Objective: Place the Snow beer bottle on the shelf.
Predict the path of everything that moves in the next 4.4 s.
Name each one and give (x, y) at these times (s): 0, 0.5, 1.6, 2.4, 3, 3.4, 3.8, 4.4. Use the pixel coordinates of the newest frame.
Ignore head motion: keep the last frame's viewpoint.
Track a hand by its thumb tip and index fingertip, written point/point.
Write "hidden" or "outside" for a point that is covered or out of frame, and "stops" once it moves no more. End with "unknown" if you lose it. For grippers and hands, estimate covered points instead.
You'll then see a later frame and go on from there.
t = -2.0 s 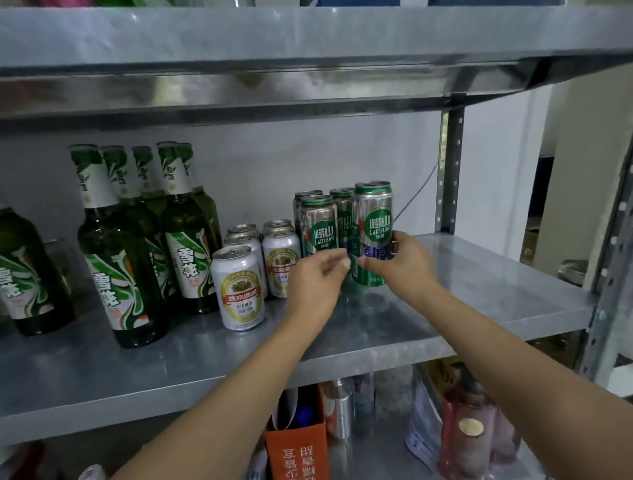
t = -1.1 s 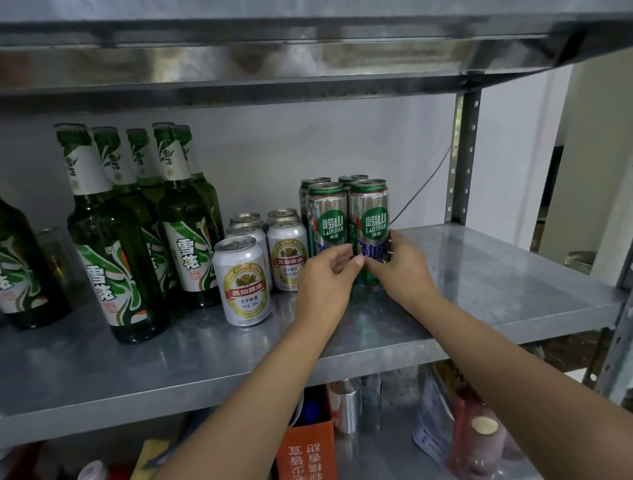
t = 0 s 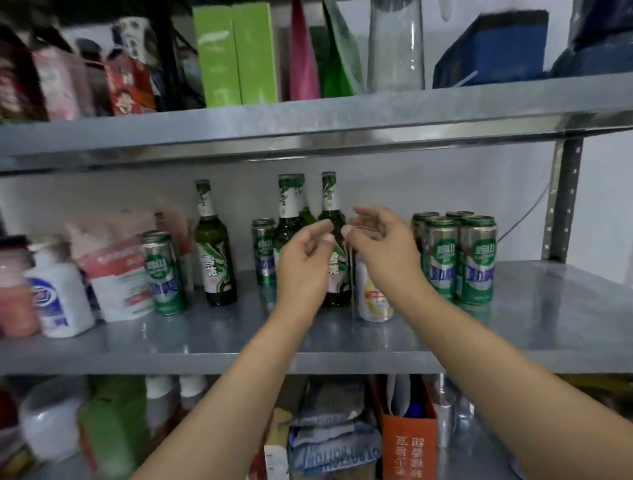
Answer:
green Snow beer bottle: (213, 247) (213, 247) (212, 240) (263, 264) (336, 258) (332, 256) (330, 253) (329, 248)
left hand: (328, 237)/(331, 223) (206, 268)/(207, 250) (226, 291)/(209, 271) (273, 326)/(250, 294) (339, 316)/(318, 285) (332, 306)/(314, 287) (323, 309)/(315, 309) (318, 307)/(320, 307)
right hand: (345, 228)/(352, 208) (216, 263)/(225, 243) (197, 265)/(219, 247) (239, 309)/(266, 259) (319, 284)/(342, 257) (313, 281)/(337, 256) (320, 297)/(348, 282) (340, 301)/(346, 287)

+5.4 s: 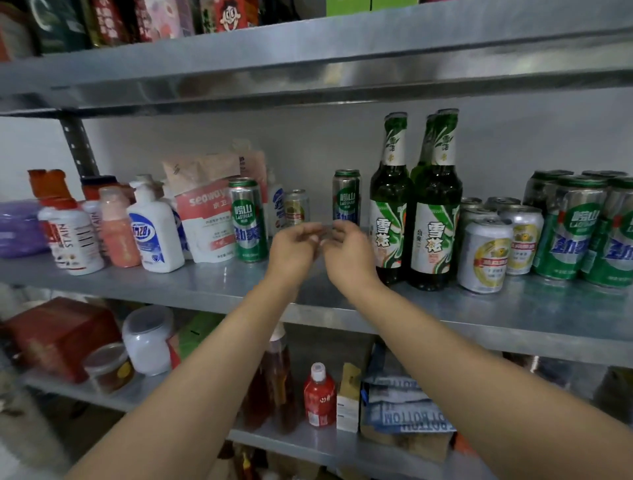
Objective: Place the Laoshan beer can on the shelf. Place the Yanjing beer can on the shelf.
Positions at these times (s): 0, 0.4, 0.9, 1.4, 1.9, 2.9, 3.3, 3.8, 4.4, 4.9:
tall green and silver Laoshan can: (346, 203) (345, 204) (346, 204) (301, 213) (378, 223) outside outside (631, 252) outside outside
left hand: (315, 240)/(322, 228) (317, 200)/(324, 210) (331, 209)/(329, 210) (321, 219)/(303, 211) (418, 237)/(391, 215) outside outside outside (608, 234)/(600, 219) (352, 233)/(356, 213)
right hand: (325, 239)/(331, 222) (321, 212)/(352, 204) (336, 214)/(356, 213) (298, 235)/(313, 225) (381, 260)/(398, 237) outside outside outside (632, 233)/outside (363, 233)/(380, 203)

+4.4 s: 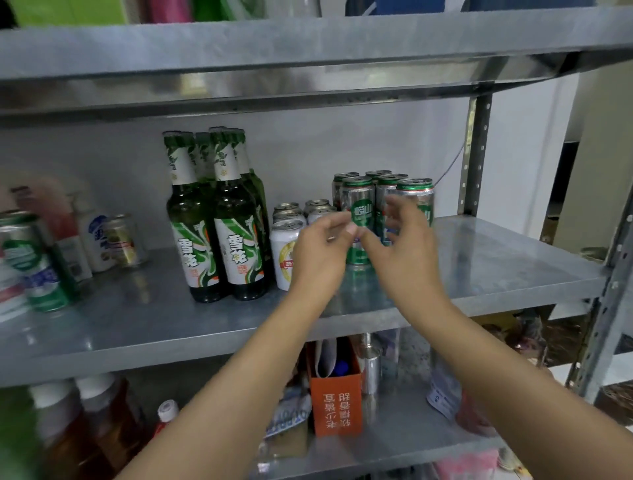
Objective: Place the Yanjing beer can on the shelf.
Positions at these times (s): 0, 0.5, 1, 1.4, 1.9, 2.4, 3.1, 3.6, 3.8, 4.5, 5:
short white Yanjing can: (125, 241) (125, 241) (125, 241) (122, 239) (132, 236) (100, 248) (254, 258) (343, 245) (340, 250) (333, 251) (332, 251)
left hand: (351, 226)/(350, 214) (116, 265)/(118, 242) (5, 306)/(1, 281) (57, 285)/(67, 257) (91, 279)/(93, 255) (88, 286)/(74, 264) (255, 286)/(240, 254) (331, 277)/(322, 248) (317, 281)/(316, 254) (338, 214)/(335, 197) (347, 239)/(328, 208)
right hand: (360, 224)/(383, 194) (125, 263)/(147, 228) (30, 279)/(67, 255) (106, 233)/(130, 227) (108, 242)/(135, 233) (69, 254)/(101, 241) (225, 273)/(253, 246) (327, 257)/(351, 234) (326, 260)/(347, 242) (321, 264)/(338, 244) (322, 266)/(332, 249)

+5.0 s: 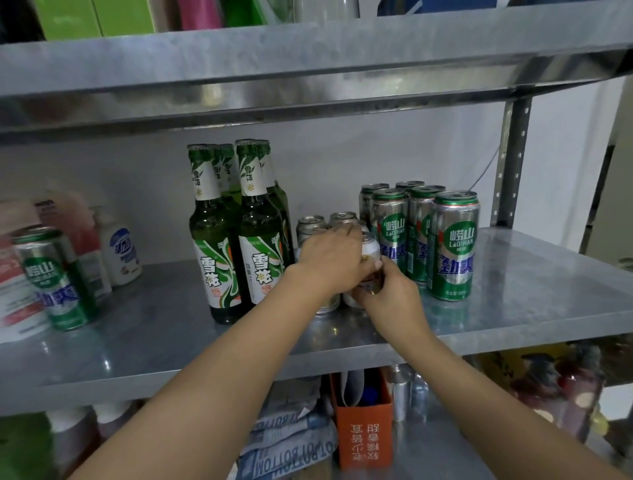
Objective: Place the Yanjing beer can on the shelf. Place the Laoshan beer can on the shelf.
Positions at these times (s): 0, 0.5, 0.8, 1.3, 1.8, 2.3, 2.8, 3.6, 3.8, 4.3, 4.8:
tall green and silver Laoshan can: (54, 278) (54, 278) (54, 278) (54, 278) (54, 278) (54, 277) (49, 274) (368, 265) (411, 254) (424, 265) (415, 264)
left hand: (380, 258)/(358, 223) (379, 257)/(359, 218) (382, 255)/(364, 220) (176, 265)/(181, 235) outside (51, 302)/(47, 274) (54, 307)/(40, 269) (374, 292)/(348, 249) (435, 272)/(393, 244) (454, 281)/(406, 249) (423, 294)/(392, 262)
right hand: (352, 286)/(363, 268) (348, 287)/(366, 263) (354, 284)/(367, 262) (199, 263)/(218, 226) (6, 297)/(48, 260) (25, 292)/(72, 262) (9, 295)/(61, 259) (339, 283)/(364, 247) (427, 269)/(423, 259) (430, 304)/(431, 294) (420, 299)/(429, 283)

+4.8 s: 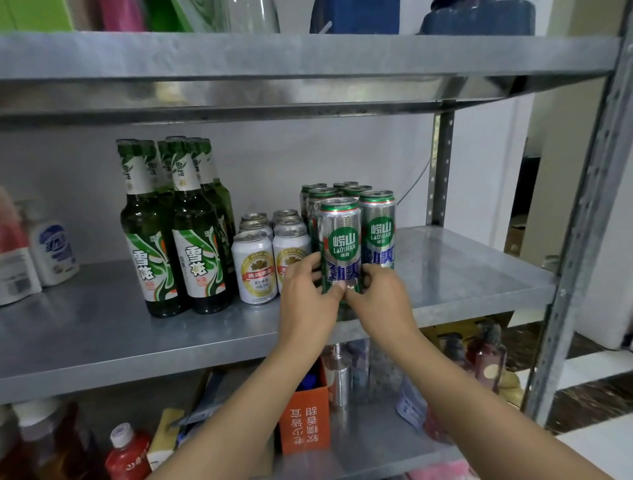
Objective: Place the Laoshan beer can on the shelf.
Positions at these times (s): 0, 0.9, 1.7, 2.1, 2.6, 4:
tall green and silver Laoshan can: (341, 255) (333, 247) stops
left hand: (345, 281)/(320, 253) (346, 271)/(333, 262) (352, 201)/(335, 172) (346, 205)/(344, 191) (327, 207)/(331, 186) (175, 294)/(153, 270)
right hand: (343, 286)/(354, 272) (341, 266)/(350, 263) (366, 268)/(380, 249) (358, 266)/(375, 247) (362, 260)/(384, 238) (192, 289)/(182, 292)

